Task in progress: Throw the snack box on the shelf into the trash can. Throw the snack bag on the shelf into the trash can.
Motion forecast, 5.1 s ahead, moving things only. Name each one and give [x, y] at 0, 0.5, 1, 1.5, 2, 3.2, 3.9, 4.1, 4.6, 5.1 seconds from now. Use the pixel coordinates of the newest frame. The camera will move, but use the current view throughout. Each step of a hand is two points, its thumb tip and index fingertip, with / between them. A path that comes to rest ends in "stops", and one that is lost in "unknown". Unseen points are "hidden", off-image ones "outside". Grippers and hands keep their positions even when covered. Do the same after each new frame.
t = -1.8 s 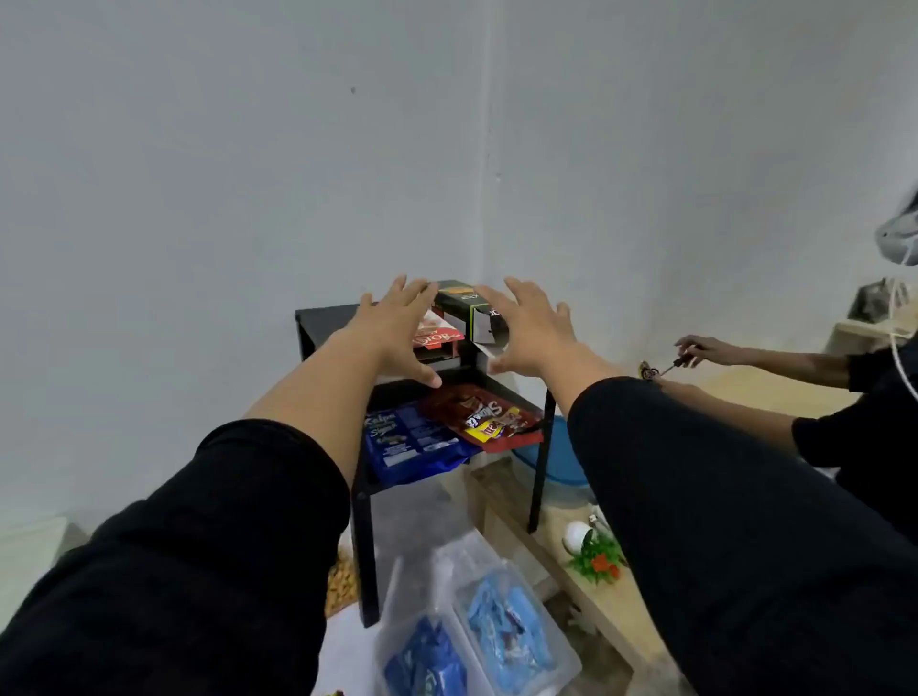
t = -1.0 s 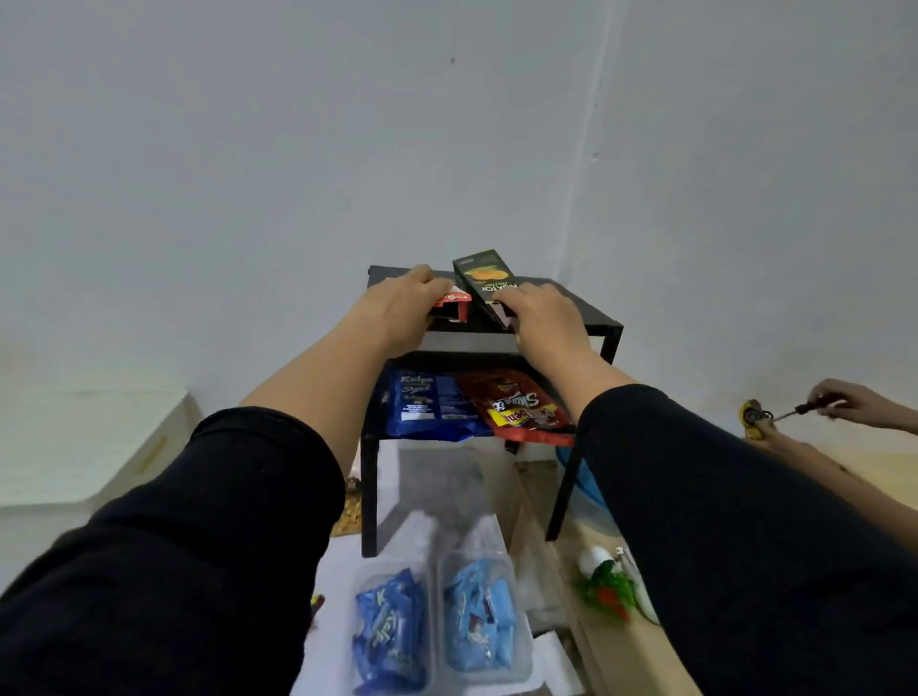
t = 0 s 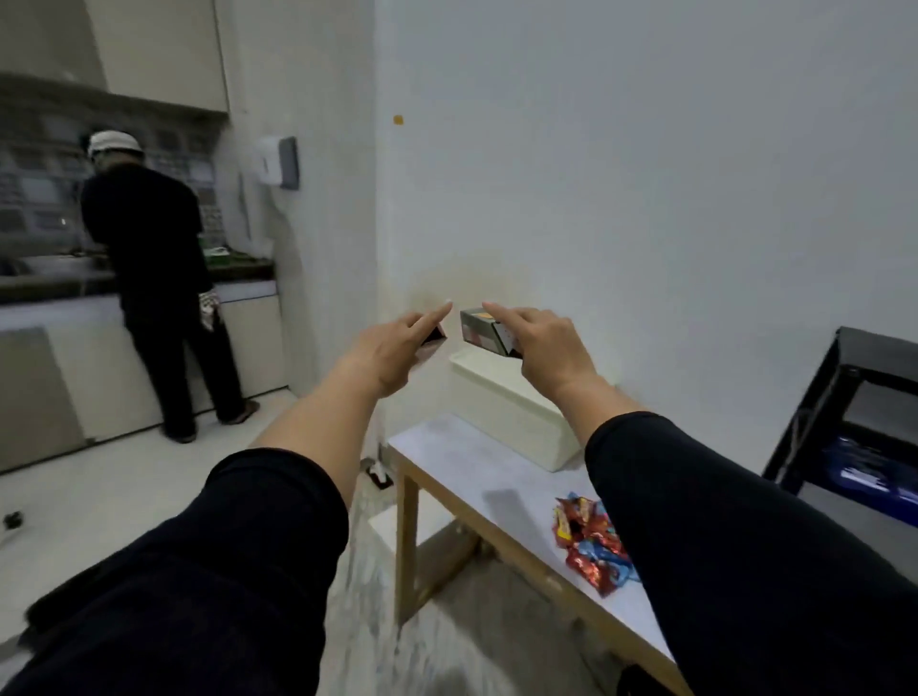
red and white snack box: [432, 339] [135, 392] [41, 424] [31, 494] [71, 549] hidden hidden hidden hidden hidden
dark green snack box: [488, 332] [231, 369] [122, 389] [88, 457] [109, 515] hidden hidden hidden hidden hidden
left hand: [406, 358]/[446, 299] [128, 388]/[138, 321] [46, 422]/[30, 367] [37, 490]/[17, 448] [85, 539]/[65, 503] [196, 337]/[208, 291] [381, 384]/[415, 325] [464, 417]/[505, 352] [676, 510]/[743, 441] [856, 549]/outside
right hand: [537, 340]/[490, 294] [238, 357]/[205, 327] [125, 378]/[88, 358] [93, 452]/[63, 433] [115, 508]/[93, 487] [227, 326]/[245, 300] [418, 383]/[450, 347] [509, 420]/[547, 379] [742, 541]/[806, 493] outside

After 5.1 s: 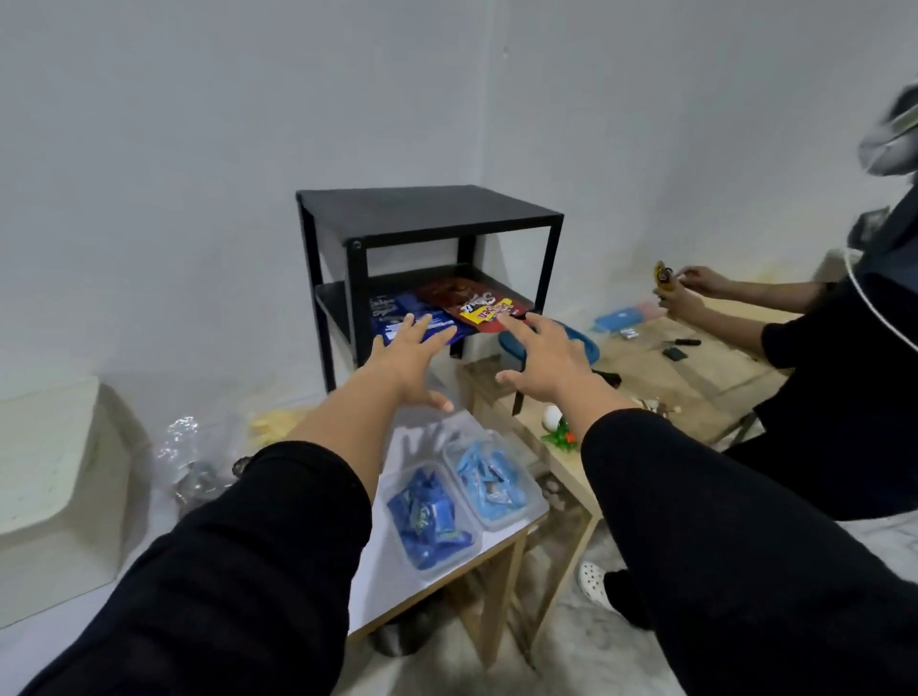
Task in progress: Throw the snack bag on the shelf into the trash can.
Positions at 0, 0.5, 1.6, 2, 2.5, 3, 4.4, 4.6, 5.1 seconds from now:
large blue snack bag: [409, 313] [409, 313] [432, 363] [357, 589] hidden hidden hidden hidden hidden
large red snack bag: [475, 301] [475, 301] [497, 334] [407, 527] hidden hidden hidden hidden hidden
left hand: [451, 405]/[451, 321] [454, 363]/[436, 300] [432, 393]/[429, 359] [283, 646]/[274, 551] unknown
right hand: [498, 371]/[503, 310] [473, 341]/[464, 291] [496, 366]/[467, 345] [412, 513]/[359, 492] unknown

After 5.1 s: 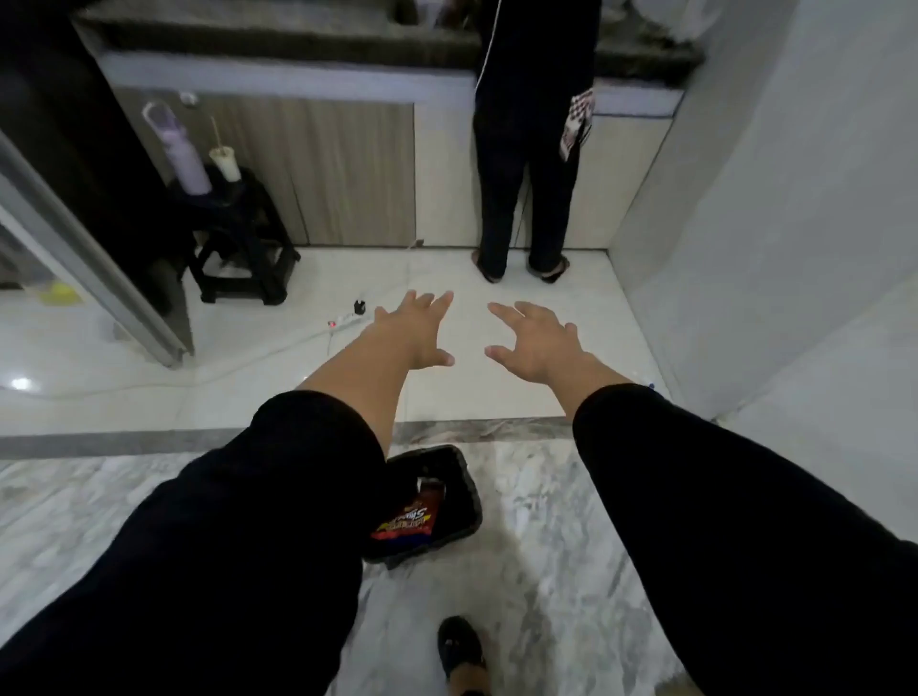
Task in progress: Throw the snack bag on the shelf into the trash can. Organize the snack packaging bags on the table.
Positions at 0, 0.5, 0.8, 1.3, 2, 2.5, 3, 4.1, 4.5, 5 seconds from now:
left hand: [450, 357]/[446, 286] [585, 435]/[632, 322] [832, 647]/outside unknown
right hand: [488, 343]/[493, 299] [663, 455]/[707, 379] outside unknown

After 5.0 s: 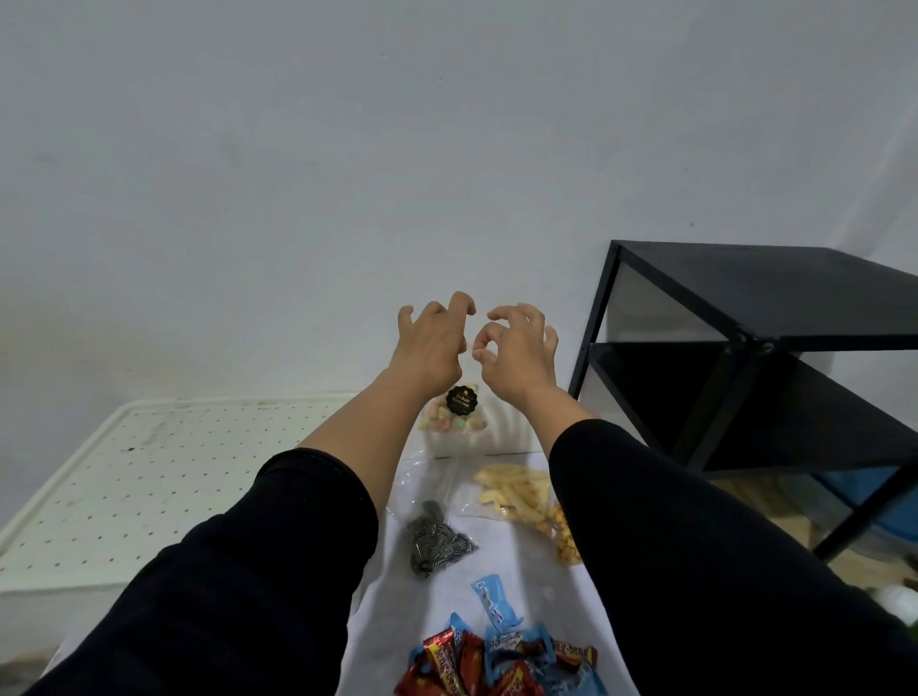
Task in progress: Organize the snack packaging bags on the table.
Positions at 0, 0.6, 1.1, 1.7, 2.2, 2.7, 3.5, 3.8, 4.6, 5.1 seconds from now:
clear bag of pastel candies: [456, 409] [461, 415] [457, 418] [451, 421] [448, 427] [448, 425] [452, 426] [480, 439] [501, 443] [506, 439]
left hand: [442, 351]/[467, 310] [441, 351]/[461, 314] [446, 350]/[459, 318] [443, 355]/[458, 323] [443, 360]/[461, 324] [440, 359]/[459, 325] [426, 359]/[448, 353] [439, 385]/[475, 386] [478, 407]/[502, 406] [508, 394]/[481, 396]
right hand: [480, 349]/[473, 351] [483, 354]/[473, 357] [475, 351]/[469, 355] [478, 353]/[472, 356] [476, 359]/[475, 363] [485, 356]/[480, 364] [496, 378]/[463, 377] [518, 397]/[490, 390] [528, 406]/[520, 413] [523, 415]/[516, 416]

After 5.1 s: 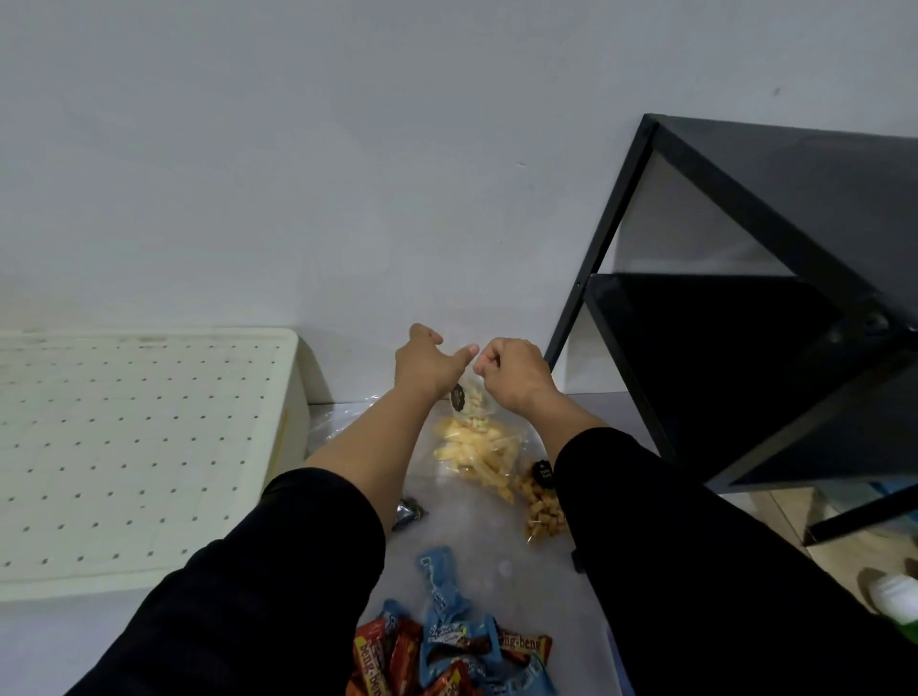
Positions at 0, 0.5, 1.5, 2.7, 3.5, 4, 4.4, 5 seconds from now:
clear bag of pastel candies: [468, 396] [457, 384] [445, 388] [485, 388] stops
clear bag of yellow snack sticks: [478, 452] [478, 452] [478, 452] [478, 452] [478, 452] [457, 445] [451, 445] [430, 423]
left hand: [473, 342]/[439, 340] [465, 352]/[440, 346] [461, 337]/[433, 327] [478, 382]/[472, 344] [472, 394]/[458, 358] [440, 456]/[417, 423] [409, 452]/[418, 417] [399, 388]/[405, 359]
right hand: [491, 369]/[480, 372] [466, 367]/[476, 373] [482, 345]/[469, 361] [523, 364]/[491, 350] [498, 384]/[500, 359] [461, 464]/[469, 421] [458, 461]/[463, 414] [422, 406]/[441, 333]

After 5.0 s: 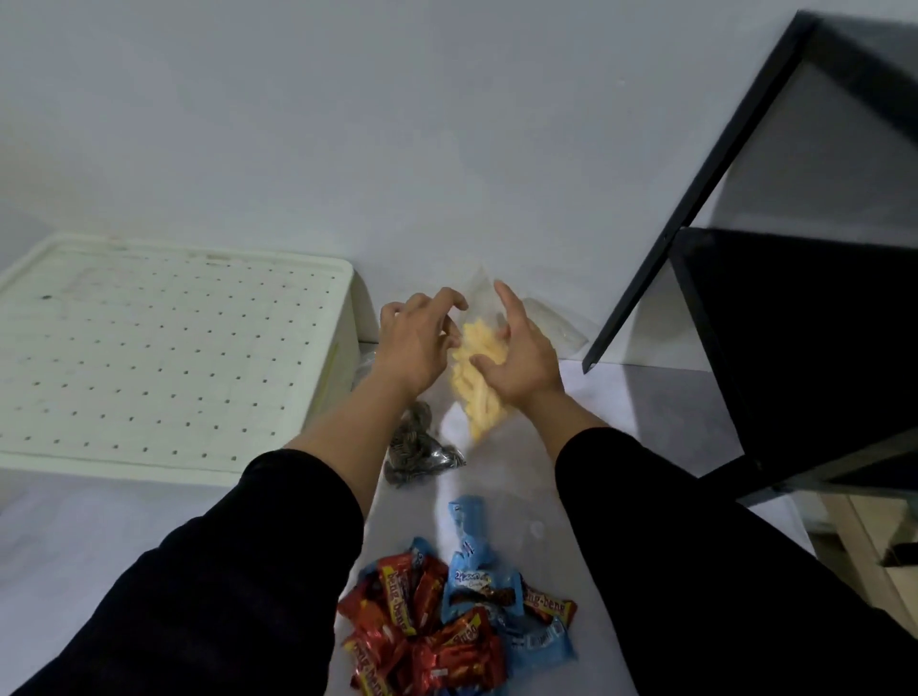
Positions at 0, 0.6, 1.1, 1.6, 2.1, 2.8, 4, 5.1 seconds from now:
clear bag of yellow snack sticks: [478, 373] [425, 363] [316, 354] [279, 392] [325, 377] [314, 367] [357, 370] [330, 365]
left hand: [450, 334]/[459, 304] [402, 224]/[376, 183] [347, 228]/[339, 156] [291, 193]/[263, 121] [325, 144]/[323, 67] [337, 153]/[333, 73] [380, 172]/[363, 82] [329, 179]/[355, 94]
right hand: [471, 354]/[500, 281] [466, 299]/[465, 208] [419, 248]/[418, 232] [359, 208]/[361, 219] [374, 151]/[377, 164] [378, 175]/[369, 191] [409, 180]/[401, 194] [429, 182]/[417, 191]

